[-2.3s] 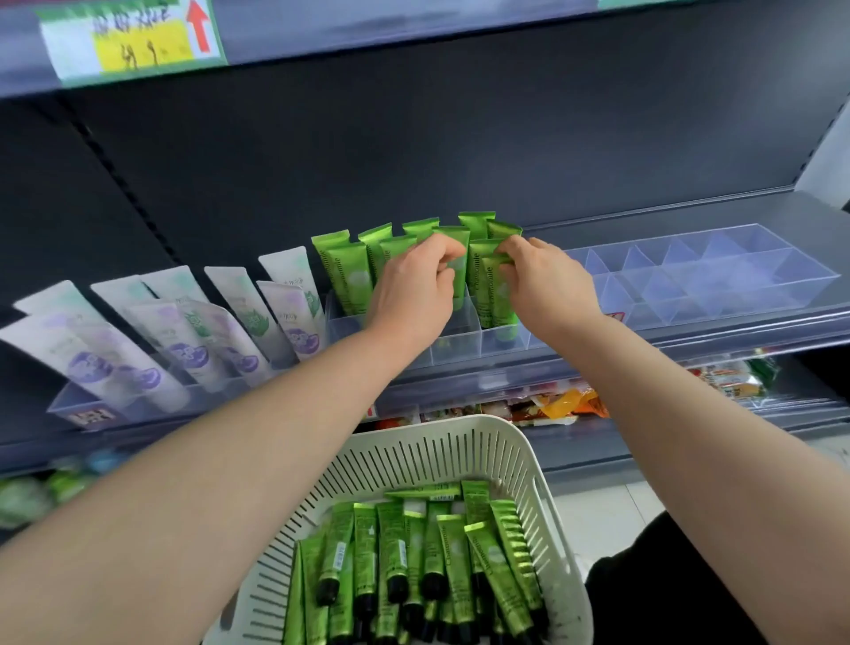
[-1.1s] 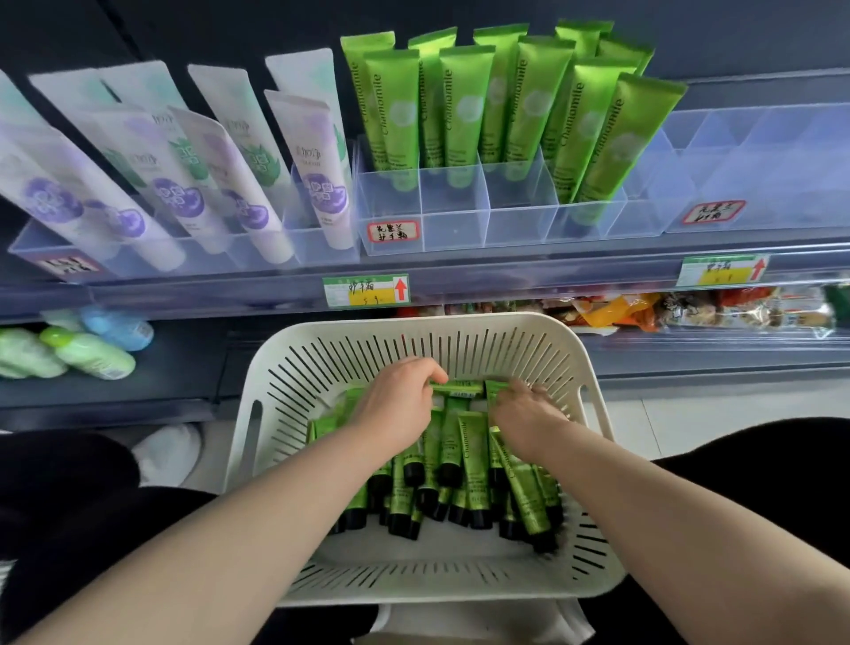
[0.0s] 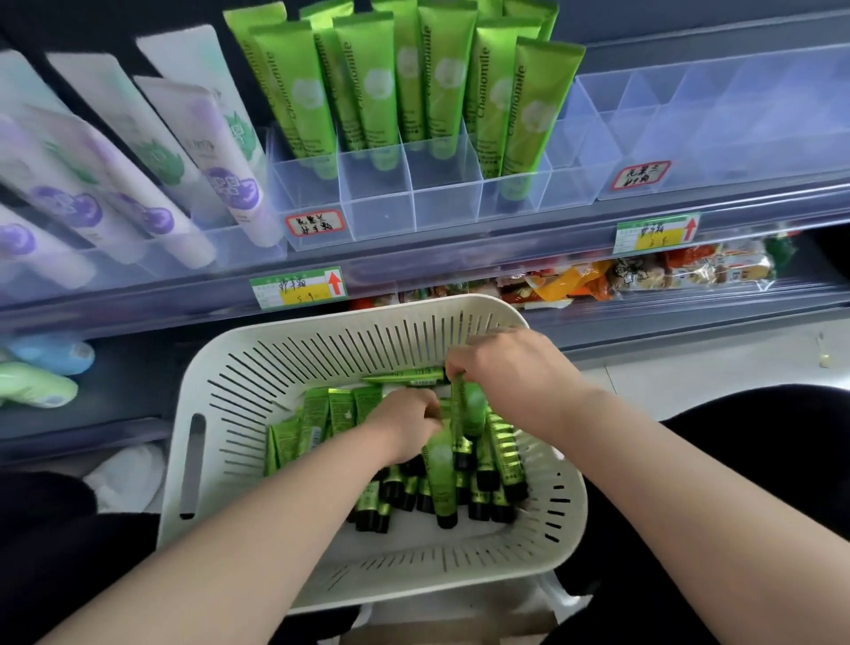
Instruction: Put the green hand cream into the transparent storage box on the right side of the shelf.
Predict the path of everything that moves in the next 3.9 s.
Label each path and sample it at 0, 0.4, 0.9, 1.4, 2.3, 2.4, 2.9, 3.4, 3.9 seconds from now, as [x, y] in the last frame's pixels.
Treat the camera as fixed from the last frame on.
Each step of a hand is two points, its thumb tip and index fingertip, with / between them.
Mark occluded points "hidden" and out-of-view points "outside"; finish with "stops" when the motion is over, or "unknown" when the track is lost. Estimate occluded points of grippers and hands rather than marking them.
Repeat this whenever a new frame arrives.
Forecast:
green hand cream tube: [440, 472] [385, 315] [428, 72] [436, 106] stops
green hand cream tube: [471, 406] [461, 301] [537, 147] [494, 86] [454, 126] stops
green hand cream tube: hidden hidden hidden hidden hidden hidden [396, 434] [406, 436] [435, 406]
left hand: [441, 420]/[441, 420] [366, 248]/[378, 245] outside [381, 9]/outside [363, 286]/[386, 266] [361, 323]/[380, 303] [323, 388]/[338, 373] [336, 387]/[351, 371] [367, 427]/[374, 423]
right hand: [487, 360]/[446, 357] [463, 238]/[436, 230] [557, 41]/[527, 50] outside [442, 287]/[410, 276] [443, 341]/[412, 326] [402, 436]/[417, 392] [393, 430]/[419, 389] [410, 378]/[428, 344]

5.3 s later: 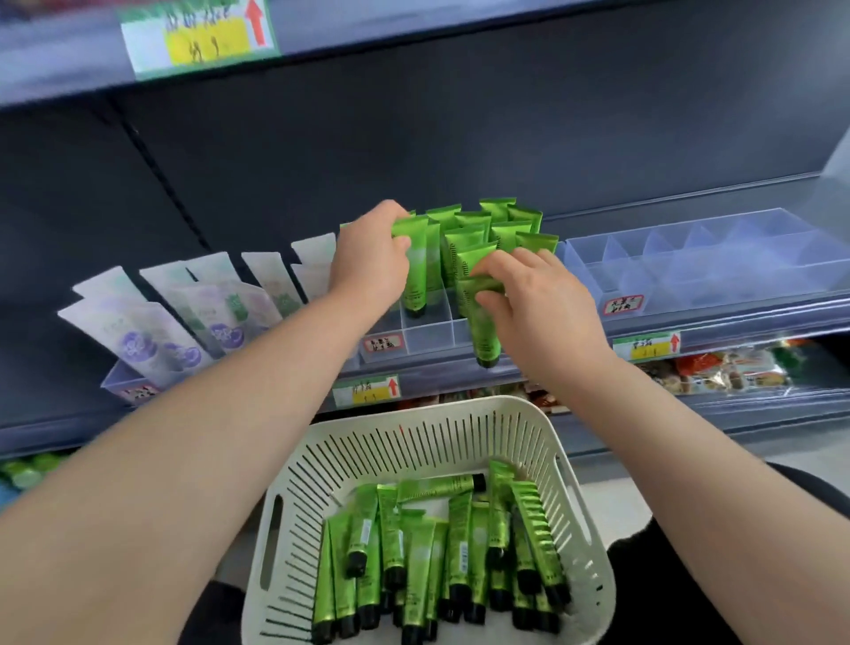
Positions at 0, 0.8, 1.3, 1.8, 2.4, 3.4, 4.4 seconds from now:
green hand cream tube: [481, 322] [418, 282] [424, 283] stops
green hand cream tube: hidden hidden hidden [409, 574] [409, 574] [422, 582] [357, 265]
green hand cream tube: hidden hidden hidden hidden [435, 558] [467, 510] [441, 326]
left hand: [398, 234]/[406, 217] [364, 288]/[387, 272] [367, 335]/[391, 323] [367, 481]/[385, 461] [379, 483]/[394, 463] [411, 553]/[415, 532] [344, 220]/[357, 204]
right hand: [484, 286]/[476, 270] [415, 245]/[412, 230] [405, 277]/[395, 256] [470, 507]/[466, 480] [427, 535]/[428, 508] [454, 467]/[451, 460] [440, 288]/[433, 270]

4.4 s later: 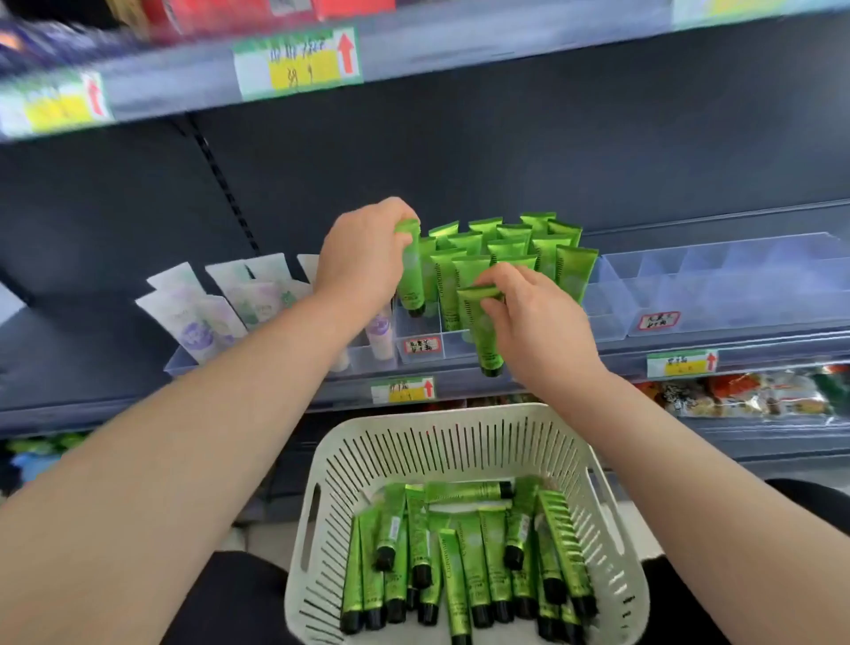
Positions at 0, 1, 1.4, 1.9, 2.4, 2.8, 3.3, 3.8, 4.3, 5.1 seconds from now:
green hand cream tube: [483, 330] [416, 296] [421, 304] [422, 295] stops
green hand cream tube: [521, 521] [521, 521] [521, 521] [521, 521] [521, 521] [521, 521] [521, 521] [521, 521] [504, 495] [499, 507]
left hand: [399, 227]/[412, 213] [339, 277]/[362, 250] [363, 282]/[383, 260] [433, 334]/[453, 299] [470, 375]/[459, 319] [481, 371]/[460, 310] [472, 386]/[464, 332] [449, 469]/[470, 450] [433, 496]/[448, 480] [436, 543]/[434, 528]
right hand: [487, 293]/[480, 276] [415, 256]/[410, 237] [429, 265]/[415, 245] [529, 329]/[509, 308] [525, 356]/[532, 309] [521, 353]/[530, 304] [532, 372]/[526, 333] [542, 507]/[518, 493] [504, 536]/[521, 477] [483, 498]/[495, 496]

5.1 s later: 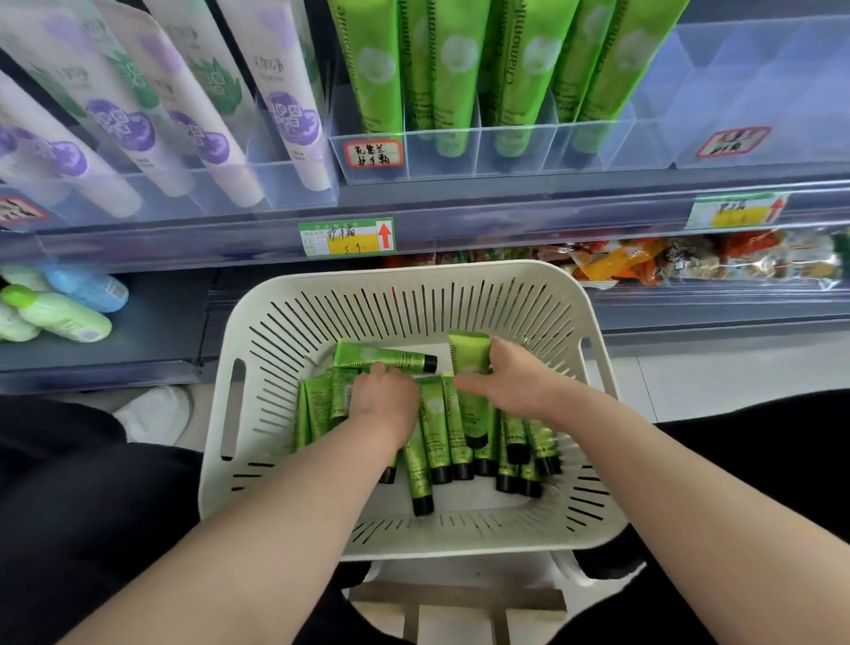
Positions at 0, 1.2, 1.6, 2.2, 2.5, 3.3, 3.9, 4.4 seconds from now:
green hand cream tube: [416, 463] [416, 463] [421, 461] [584, 282] outside outside outside outside
green hand cream tube: [471, 386] [478, 388] [479, 394] [623, 258] outside outside outside outside
left hand: [395, 411]/[393, 394] [391, 402]/[410, 376] [403, 407]/[402, 390] [542, 209]/[548, 200] outside outside outside outside
right hand: [453, 374]/[466, 371] [472, 370]/[469, 357] [475, 379]/[469, 369] [653, 217]/[647, 183] outside outside outside [721, 71]/[717, 8]

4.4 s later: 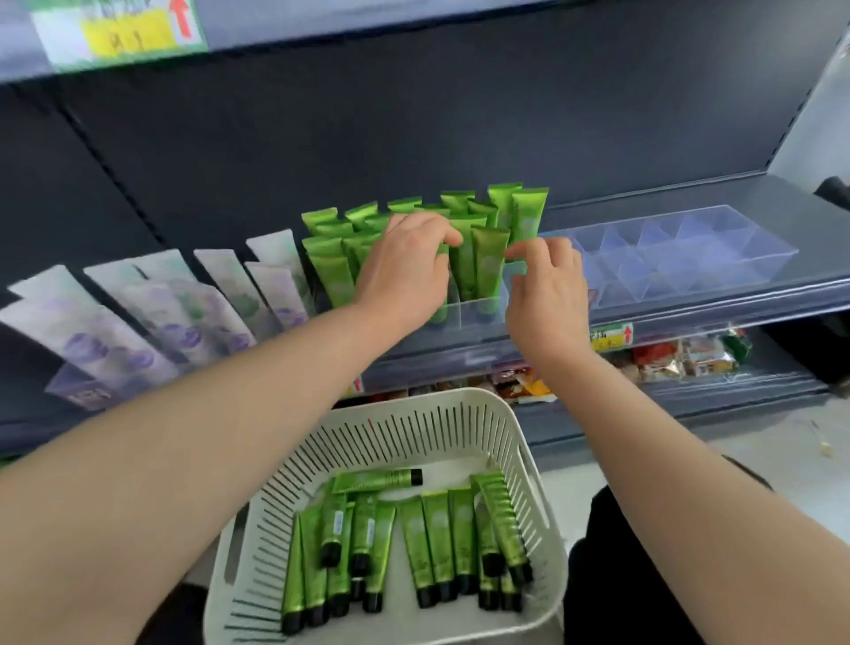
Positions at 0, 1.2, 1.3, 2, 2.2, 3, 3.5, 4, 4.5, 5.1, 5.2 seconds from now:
green hand cream tube: [417, 549] [417, 549] [417, 549] [425, 576] [422, 545] [519, 264] [524, 249] [513, 245] stops
green hand cream tube: [441, 544] [438, 564] [439, 555] [445, 485] [444, 478] [573, 299] [578, 234] [539, 253] stops
left hand: [437, 251]/[456, 238] [381, 489]/[401, 478] [381, 501]/[402, 493] [420, 522]/[414, 512] [412, 500]/[412, 495] [506, 207]/[515, 194] [517, 205]/[528, 204] [500, 194]/[521, 182] [421, 265]/[449, 245] [401, 357]/[380, 307] [407, 354]/[380, 305]
right hand: [527, 280]/[514, 252] [438, 531]/[440, 499] [432, 517]/[435, 494] [446, 463]/[436, 455] [451, 453]/[435, 447] [594, 258]/[575, 239] [601, 199]/[580, 182] [554, 223]/[538, 203] [544, 272]/[527, 218] [477, 345]/[483, 294] [474, 343]/[484, 293]

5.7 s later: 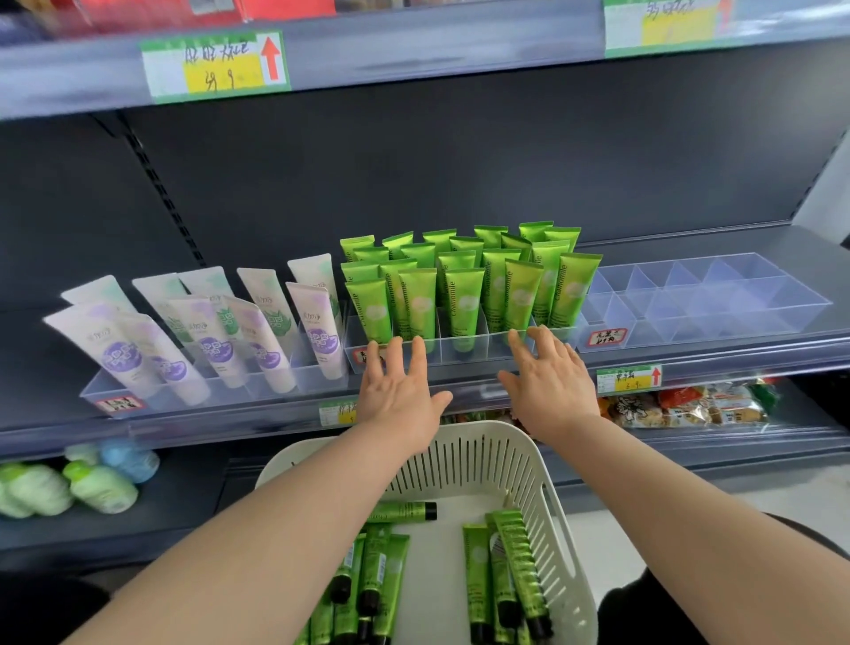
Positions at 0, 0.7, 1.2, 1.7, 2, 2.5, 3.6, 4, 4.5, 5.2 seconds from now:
green hand cream tube: [519, 298] [505, 265] [498, 249] [499, 251] [499, 251] [499, 251] [499, 251] [499, 251] hidden hidden
green hand cream tube: [464, 307] [455, 272] [453, 256] [453, 256] [453, 256] [453, 256] [453, 256] [453, 256] hidden hidden
green hand cream tube: [397, 297] [397, 261] [397, 247] [398, 250] [398, 250] [398, 250] [398, 250] hidden hidden hidden
green hand cream tube: [420, 306] [417, 270] [417, 255] [417, 257] [417, 257] [417, 257] [417, 257] [417, 257] hidden hidden
green hand cream tube: [372, 313] [375, 274] [377, 258] [378, 260] [378, 260] [378, 260] [378, 260] [378, 260] hidden hidden
green hand cream tube: [535, 233] [520, 207] [510, 194] hidden hidden hidden hidden hidden hidden hidden
green hand cream tube: [562, 239] [544, 214] [533, 200] hidden hidden hidden hidden hidden hidden hidden
green hand cream tube: [546, 278] [529, 248] [521, 234] [522, 237] [522, 237] [522, 237] [522, 237] [522, 237] hidden hidden
green hand cream tube: [571, 291] [552, 259] [542, 243] [542, 246] [542, 246] [542, 246] [542, 246] [542, 246] hidden hidden
green hand cream tube: hidden hidden hidden hidden hidden [476, 577] [476, 577] [476, 577] [476, 577] [472, 617]
green hand cream tube: hidden hidden hidden hidden hidden [525, 580] [525, 580] [525, 603] [480, 511] [501, 517]
transparent divided storage box: [464, 340] [458, 306] [453, 286] stops
transparent divided storage box: [701, 302] [701, 302] [701, 302] [690, 313] [612, 318] [547, 324] [463, 337] stops
left hand: [447, 382]/[415, 330] [451, 336]/[414, 294] [444, 318]/[413, 278] [459, 328]/[432, 291] [430, 331]/[418, 289] [514, 376]/[516, 330] [418, 519]/[429, 505] [412, 529]/[423, 513] [426, 537]/[435, 522] [463, 565]/[460, 538]
right hand: [500, 365]/[513, 324] [486, 318]/[501, 291] [482, 307]/[495, 275] [535, 329]/[574, 306] [487, 331]/[488, 291] [573, 364]/[565, 334] [503, 538]/[485, 499] [500, 537]/[497, 516] [489, 487]/[461, 471] [520, 492]/[477, 479]

